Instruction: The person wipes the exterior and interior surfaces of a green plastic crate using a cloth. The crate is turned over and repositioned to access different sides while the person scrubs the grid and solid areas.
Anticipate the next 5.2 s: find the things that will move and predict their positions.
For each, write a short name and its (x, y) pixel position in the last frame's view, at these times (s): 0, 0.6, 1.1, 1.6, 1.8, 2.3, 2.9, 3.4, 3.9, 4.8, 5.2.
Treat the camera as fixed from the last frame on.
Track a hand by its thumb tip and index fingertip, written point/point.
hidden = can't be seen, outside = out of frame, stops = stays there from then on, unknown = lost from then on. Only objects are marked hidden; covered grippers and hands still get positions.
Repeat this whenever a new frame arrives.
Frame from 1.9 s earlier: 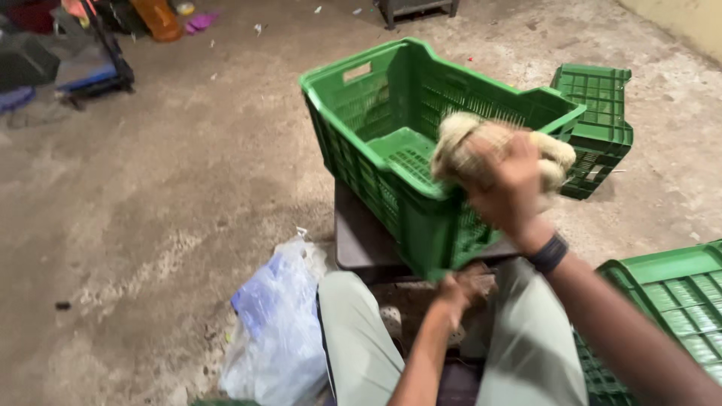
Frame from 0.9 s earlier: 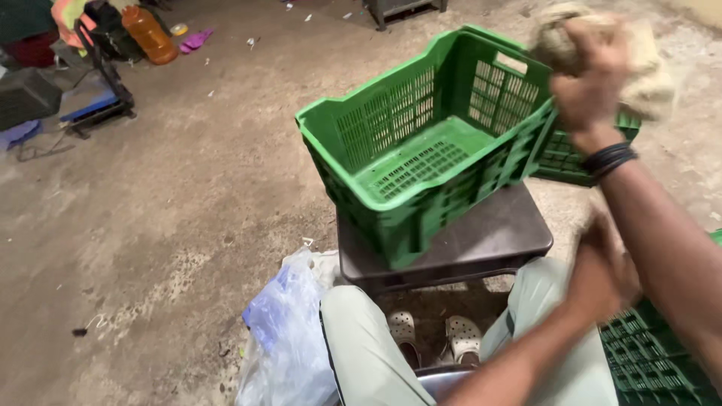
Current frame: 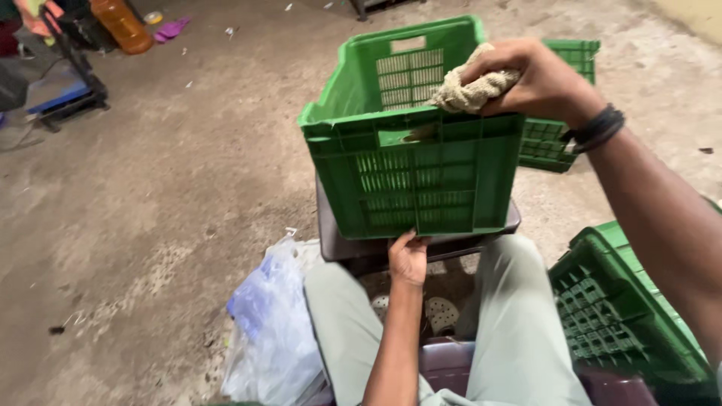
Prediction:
green plastic crate: (415, 135) (428, 108) (422, 115) (420, 100) (424, 108) (431, 105) (440, 105) (443, 118) (434, 116) stops
beige cloth: (474, 86) (534, 142) (519, 62) (481, 146) (488, 77) (439, 144) (380, 176) (369, 120) (458, 96) (403, 117) (415, 164)
left hand: (411, 231)/(409, 222) (426, 194)/(423, 194) (424, 197)/(423, 197) (418, 193)/(418, 191) (421, 191)/(422, 189) (417, 189)/(422, 185) (399, 186)/(404, 166) (412, 196)/(409, 192) (429, 196)/(423, 196) (420, 204)/(402, 195) (416, 205)/(404, 196)
right hand: (476, 114)/(458, 81) (531, 194)/(528, 156) (483, 52)/(481, 27) (455, 140)/(456, 134) (449, 59)/(448, 40) (403, 148)/(391, 140) (370, 208)/(352, 218) (352, 137)/(342, 105) (472, 93)/(473, 64) (403, 115)/(398, 94) (424, 161)/(420, 153)

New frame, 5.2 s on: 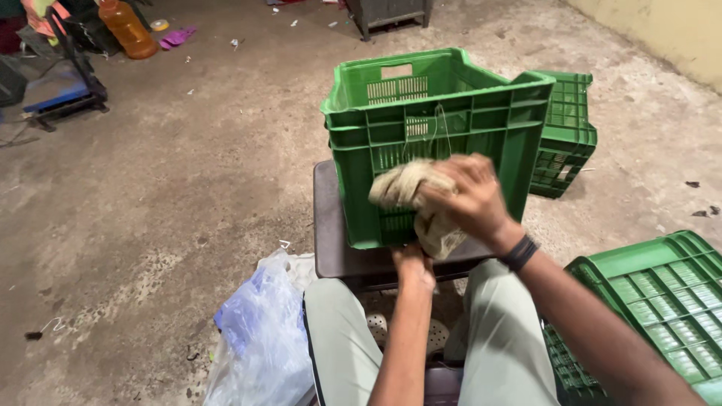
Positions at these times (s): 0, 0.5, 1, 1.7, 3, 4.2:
beige cloth: (420, 197) (432, 214) (521, 147) (461, 151) (438, 129) (427, 205)
left hand: (414, 234)/(402, 224) (412, 227)/(414, 225) (415, 231)/(415, 233) (433, 235)/(422, 223) (425, 222)/(417, 212) (420, 226)/(408, 210)
right hand: (428, 195)/(425, 187) (433, 237)/(432, 225) (513, 139)/(538, 122) (438, 143)/(435, 123) (446, 105)/(435, 103) (430, 193)/(427, 189)

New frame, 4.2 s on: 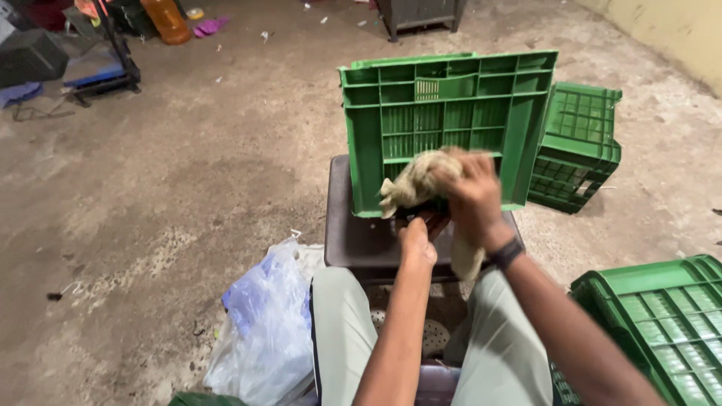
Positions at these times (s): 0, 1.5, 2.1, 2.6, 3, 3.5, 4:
green plastic crate: (443, 132) (443, 147) (438, 140) (447, 140) (446, 139) (451, 132) (444, 113)
beige cloth: (434, 192) (503, 223) (450, 200) (448, 127) (436, 175) (415, 128) (455, 159)
left hand: (427, 216)/(416, 200) (438, 224)/(433, 222) (419, 217)/(419, 213) (431, 227)/(433, 223) (404, 209)/(411, 201) (438, 213)/(430, 208) (431, 195)/(424, 191)
right hand: (439, 180)/(436, 175) (523, 221)/(536, 199) (422, 232)/(410, 223) (432, 119)/(442, 116) (398, 217)/(384, 217) (373, 139)/(367, 141) (460, 183)/(459, 179)

